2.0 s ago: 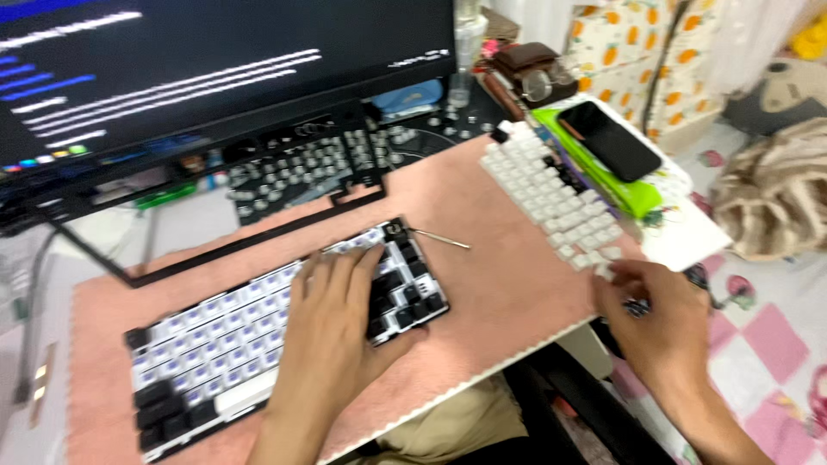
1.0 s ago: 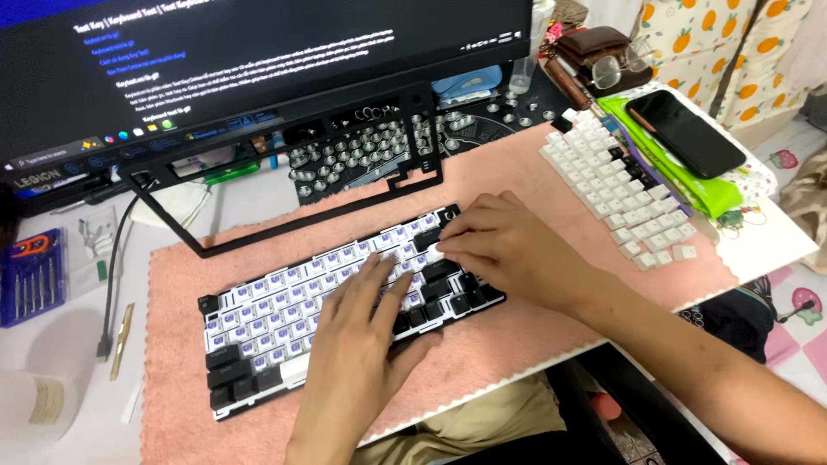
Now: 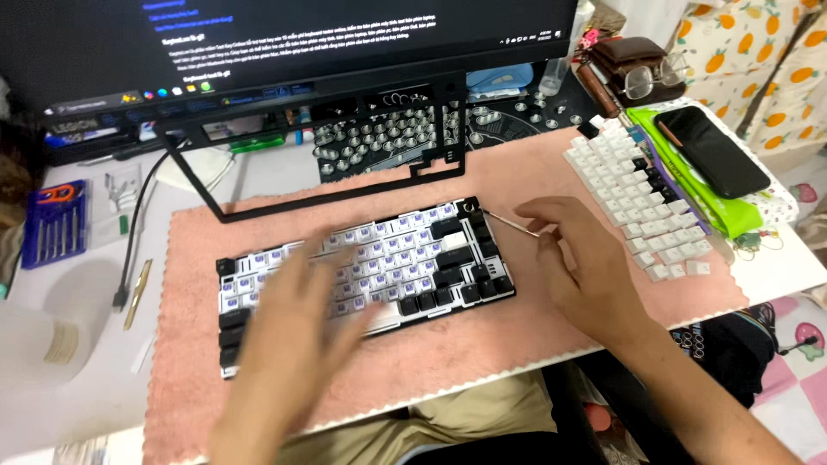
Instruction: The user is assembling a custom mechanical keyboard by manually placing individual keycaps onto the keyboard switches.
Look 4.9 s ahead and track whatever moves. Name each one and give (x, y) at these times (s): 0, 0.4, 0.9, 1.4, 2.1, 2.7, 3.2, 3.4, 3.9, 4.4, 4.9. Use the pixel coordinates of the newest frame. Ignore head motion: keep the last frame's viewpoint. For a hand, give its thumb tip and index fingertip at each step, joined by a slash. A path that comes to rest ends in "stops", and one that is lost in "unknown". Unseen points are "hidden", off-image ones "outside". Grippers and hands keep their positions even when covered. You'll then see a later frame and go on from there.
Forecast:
wide black keycap: (588, 129) (588, 129) (588, 129) (588, 129) (588, 129) (588, 129) (489, 183) (440, 209) (279, 296) (212, 318) (217, 301)
left hand: (385, 307)/(361, 242) (191, 353)/(142, 304) (211, 377)/(167, 332) (229, 367)/(230, 347) (232, 357)/(204, 325) (245, 361)/(213, 327) (266, 373)/(217, 324) (252, 376)/(208, 330) (237, 385)/(189, 336) (238, 382)/(197, 335) (264, 374)/(210, 313)
right hand: (549, 237)/(523, 212) (503, 270)/(482, 224) (477, 277)/(454, 244) (471, 281)/(450, 234) (485, 275)/(466, 229) (524, 228)/(503, 212) (596, 128)/(597, 123) (587, 128)/(591, 131) (294, 299)/(289, 285) (218, 318)/(217, 322) (241, 321)/(216, 307)

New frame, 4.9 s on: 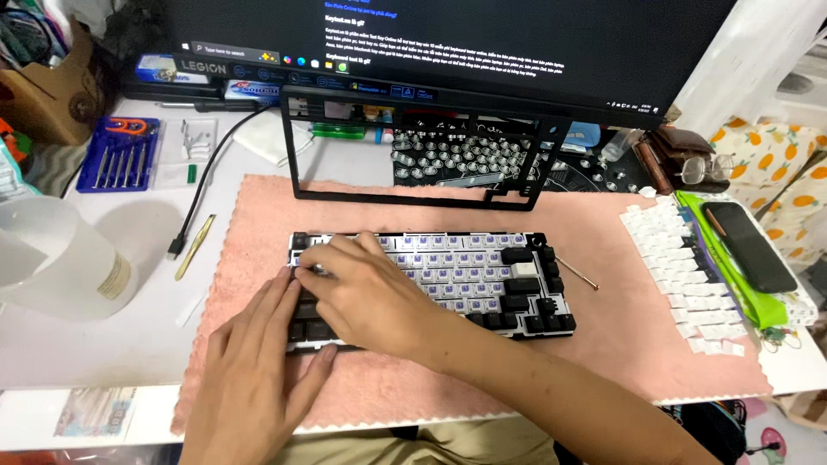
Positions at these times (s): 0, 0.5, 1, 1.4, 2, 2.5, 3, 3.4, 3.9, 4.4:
small white keycap: (647, 191) (647, 191) (647, 191) (647, 191) (647, 191) (647, 191) (581, 212) (484, 243) (297, 263) (295, 257)
left hand: (331, 355)/(297, 282) (332, 352)/(291, 275) (334, 348)/(292, 279) (333, 351)/(293, 278) (343, 357)/(304, 281) (346, 348)/(286, 267) (346, 354)/(272, 268) (351, 355)/(306, 274) (341, 352)/(299, 277) (339, 349)/(305, 285)
right hand: (318, 298)/(297, 277) (320, 293)/(300, 272) (328, 279)/(294, 276) (339, 280)/(310, 274) (703, 187)/(673, 187) (660, 179)/(660, 175) (670, 182)/(672, 153) (491, 251)/(479, 233) (304, 261)/(289, 253) (340, 265)/(303, 271)

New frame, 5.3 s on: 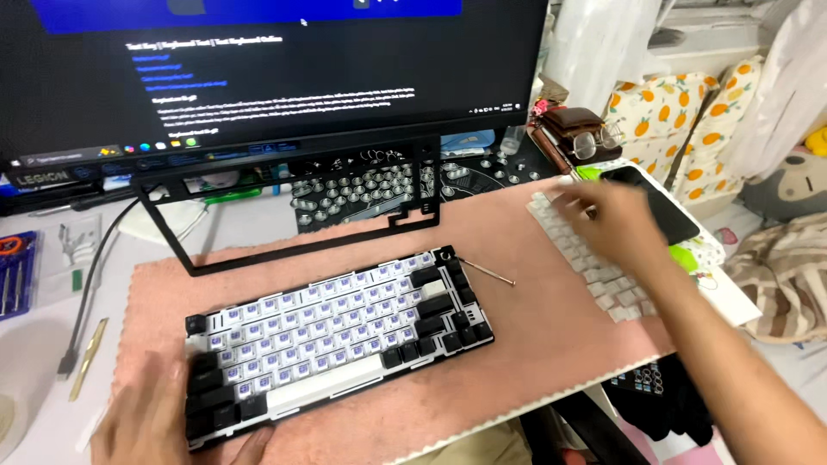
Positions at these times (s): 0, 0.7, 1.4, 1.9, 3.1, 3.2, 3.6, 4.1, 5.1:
small white keycap: hidden hidden (571, 185) (414, 248) (242, 311) (242, 315) (245, 314) (251, 312) (255, 307)
left hand: (259, 421)/(185, 363) (289, 434)/(214, 348) (284, 437)/(224, 358) (262, 422)/(210, 354) (242, 350)/(234, 323) (239, 354)/(235, 326) (227, 342)/(239, 324) (229, 326)/(243, 315) (224, 326)/(226, 337)
right hand: (561, 209)/(552, 199) (561, 182)/(572, 182) (563, 179)/(571, 182) (431, 253)/(423, 246) (240, 321)/(245, 317) (242, 318)/(245, 321) (259, 309)/(254, 318) (270, 309)/(259, 316) (566, 264)/(556, 260)

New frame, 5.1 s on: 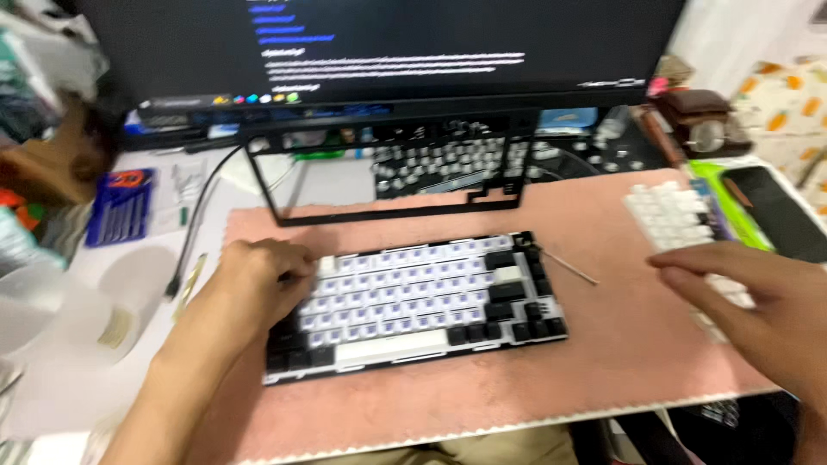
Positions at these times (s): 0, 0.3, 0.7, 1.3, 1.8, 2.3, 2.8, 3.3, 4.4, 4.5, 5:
small white keycap: hidden hidden (704, 183) (695, 188) (480, 241) (348, 254) (349, 258) hidden hidden hidden hidden
left hand: (299, 275)/(300, 286) (314, 284)/(324, 256) (332, 286)/(326, 258) (346, 312)/(338, 265) (360, 320)/(331, 268) (365, 314)/(333, 260) (366, 315)/(338, 264) (383, 310)/(354, 268) (383, 305)/(363, 257) (384, 304)/(363, 259) (393, 310)/(373, 263)
right hand: (670, 270)/(656, 264) (730, 220)/(721, 212) (697, 198)/(704, 194) (688, 195)/(695, 202) (491, 253)/(486, 235) (351, 262)/(347, 256) (352, 267)/(343, 250) (474, 278)/(460, 257) (701, 215)/(705, 218) (703, 215)/(707, 215) (697, 216)/(710, 213)

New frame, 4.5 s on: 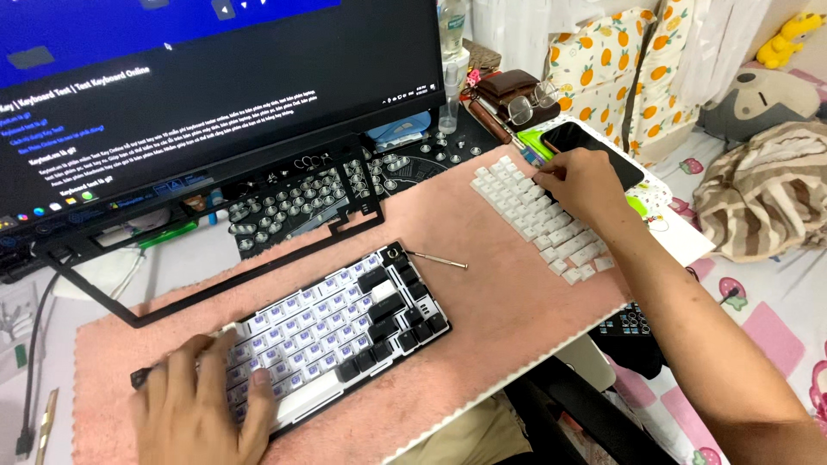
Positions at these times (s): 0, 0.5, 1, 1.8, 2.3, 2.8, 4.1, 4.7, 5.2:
small black keycap: (538, 180) (549, 179) (435, 192) (269, 316) stops
small black keycap: hidden hidden hidden hidden hidden hidden hidden (563, 185) (297, 292)
left hand: (263, 372)/(229, 334) (265, 378)/(233, 337) (257, 380)/(219, 338) (248, 376)/(229, 333) (255, 375)/(235, 331) (291, 364)/(264, 307) (306, 359)/(280, 306) (342, 415)/(333, 394) outside
right hand: (537, 178)/(541, 177) (541, 177)/(551, 171) (445, 203)/(430, 190) (275, 321)/(257, 313) (266, 328)/(247, 309) (401, 256)/(389, 248) (561, 193)/(562, 189) (567, 181)/(571, 180) (309, 293)/(302, 285)

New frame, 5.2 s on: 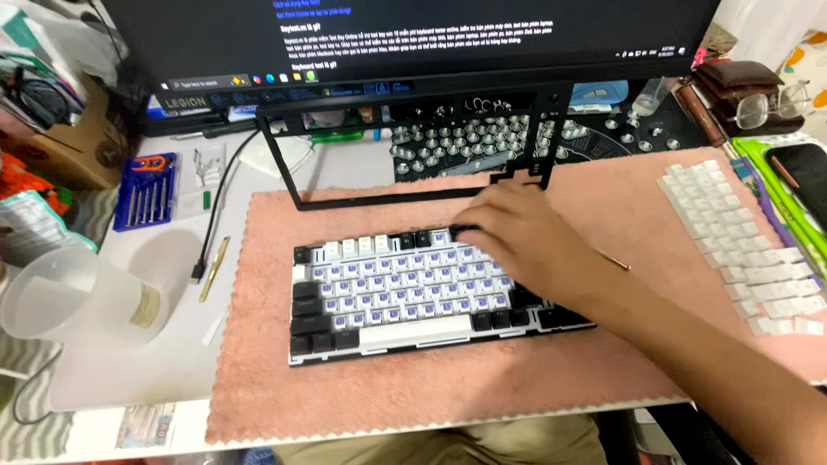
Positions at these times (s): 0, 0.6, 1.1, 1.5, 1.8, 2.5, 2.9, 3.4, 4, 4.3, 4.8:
small black keycap: (457, 232) (436, 236) (438, 235) hidden hidden hidden (441, 243) (441, 243) (441, 243) (441, 243) hidden
small white keycap: hidden hidden hidden (799, 251) (799, 251) (777, 256) (787, 254) (784, 250) (788, 250) (817, 215) (492, 224)
left hand: outside (438, 273)/(438, 238) (433, 267)/(435, 246) (437, 271)/(437, 234) (442, 268)/(441, 226) (452, 280)/(446, 230) (372, 267)/(374, 236) (443, 265)/(444, 228) (443, 268)/(445, 224) (444, 267)/(466, 222) (498, 245)/(503, 177)
right hand: (464, 237)/(457, 227) (442, 247)/(429, 229) (441, 247)/(442, 227) (595, 260)/(585, 242) (815, 264)/(818, 256) (794, 259)/(793, 258) (789, 259)/(797, 257) (792, 251)/(805, 246) (781, 257)/(793, 258) (800, 223)/(815, 216) (498, 232)/(482, 212)

